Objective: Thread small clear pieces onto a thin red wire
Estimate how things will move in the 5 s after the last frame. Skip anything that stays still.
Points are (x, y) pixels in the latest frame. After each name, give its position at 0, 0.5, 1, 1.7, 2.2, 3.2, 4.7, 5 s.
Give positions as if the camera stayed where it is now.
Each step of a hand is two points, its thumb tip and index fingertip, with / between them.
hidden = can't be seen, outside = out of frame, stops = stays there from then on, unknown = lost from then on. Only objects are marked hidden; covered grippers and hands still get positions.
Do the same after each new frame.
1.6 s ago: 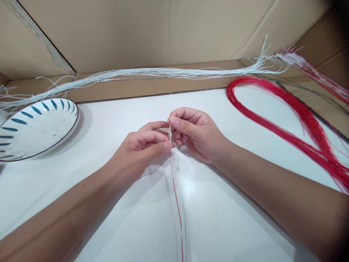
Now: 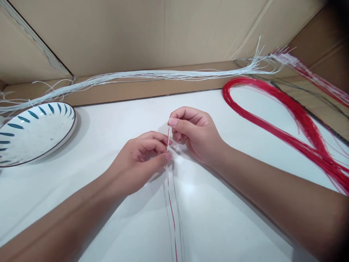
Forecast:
thin red and white beaded wire: (168, 186) (168, 185) (166, 187) (164, 187) (162, 188) (159, 190) (154, 187) (154, 188)
left hand: (175, 154)/(171, 165) (174, 158)/(171, 170) (170, 141)/(172, 148) (165, 139)/(164, 146) (165, 135)/(163, 141) (164, 139)/(161, 146) (161, 138)/(158, 147) (161, 142)/(160, 149)
right hand: (166, 122)/(173, 127) (166, 124)/(168, 133) (159, 140)/(170, 140) (160, 127)/(164, 132) (156, 131)/(161, 137) (159, 134)/(163, 137) (159, 131)/(164, 134) (157, 132)/(163, 137)

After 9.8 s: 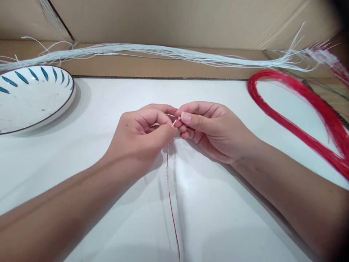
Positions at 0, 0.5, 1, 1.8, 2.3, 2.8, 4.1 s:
thin red and white beaded wire: (168, 186) (168, 186) (167, 187) (165, 187) (165, 188) (165, 189) (177, 185)
left hand: (177, 128)/(176, 139) (176, 129)/(176, 139) (176, 127)/(175, 139) (176, 130)/(178, 140) (176, 131)/(179, 143) (175, 133)/(179, 144) (184, 126)/(181, 136)
right hand: (179, 114)/(181, 117) (178, 116)/(181, 117) (175, 119)/(179, 119) (176, 121)/(179, 120) (174, 124)/(177, 122) (175, 128)/(182, 121) (182, 115)/(185, 120)

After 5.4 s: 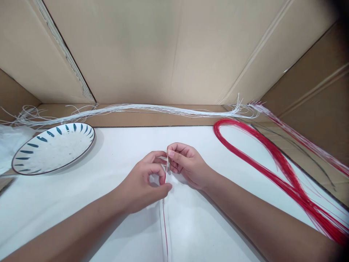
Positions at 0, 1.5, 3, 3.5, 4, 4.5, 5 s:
thin red and white beaded wire: (164, 202) (162, 206) (166, 209) (168, 210) (167, 211) (165, 212) (159, 211)
left hand: (173, 184)/(161, 187) (167, 162)/(163, 171) (168, 167)/(166, 174) (170, 164)/(168, 172) (169, 167)/(167, 174) (168, 171)/(166, 178) (166, 168)/(163, 176)
right hand: (167, 150)/(170, 157) (162, 156)/(165, 164) (162, 160)/(165, 164) (161, 160)/(165, 164) (162, 160)/(165, 165) (159, 166)/(165, 169) (179, 151)/(175, 150)

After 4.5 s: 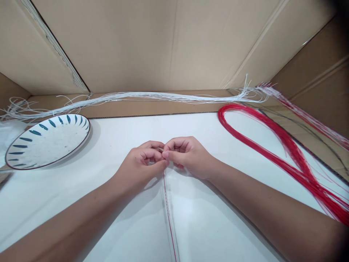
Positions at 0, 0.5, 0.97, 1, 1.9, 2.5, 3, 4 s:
thin red and white beaded wire: (167, 202) (161, 201) (161, 201) (161, 201) (156, 202) stops
small clear bead: hidden (176, 138) (168, 145) (168, 145) (169, 146) (167, 148) stops
right hand: (159, 156)/(167, 159) (180, 140)/(176, 139) (172, 146)/(170, 148) (172, 146)/(169, 148) (168, 147)/(173, 147) (167, 147)/(166, 148) (166, 149)/(164, 148) (164, 150)/(163, 150)

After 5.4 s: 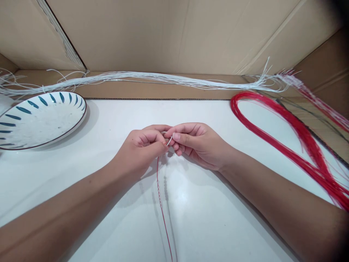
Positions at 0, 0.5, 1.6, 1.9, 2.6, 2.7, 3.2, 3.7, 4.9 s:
thin red and white beaded wire: (159, 194) (160, 195) (161, 197) (161, 198) (162, 198) (162, 198) (162, 197) (169, 196) (176, 194)
left hand: (170, 148)/(168, 156) (170, 146)/(168, 154) (170, 149)/(168, 157) (171, 149)/(168, 158) (170, 149)/(168, 158) (170, 149)/(168, 158) (171, 151)/(165, 162) (174, 147)/(172, 156) (177, 142)/(177, 153)
right hand: (171, 135)/(167, 137) (170, 140)/(169, 138) (169, 142)/(170, 140) (169, 142)/(170, 140) (169, 142)/(171, 141) (169, 143)/(171, 141) (167, 149)/(169, 143) (169, 147)/(172, 134) (169, 136)/(173, 141)

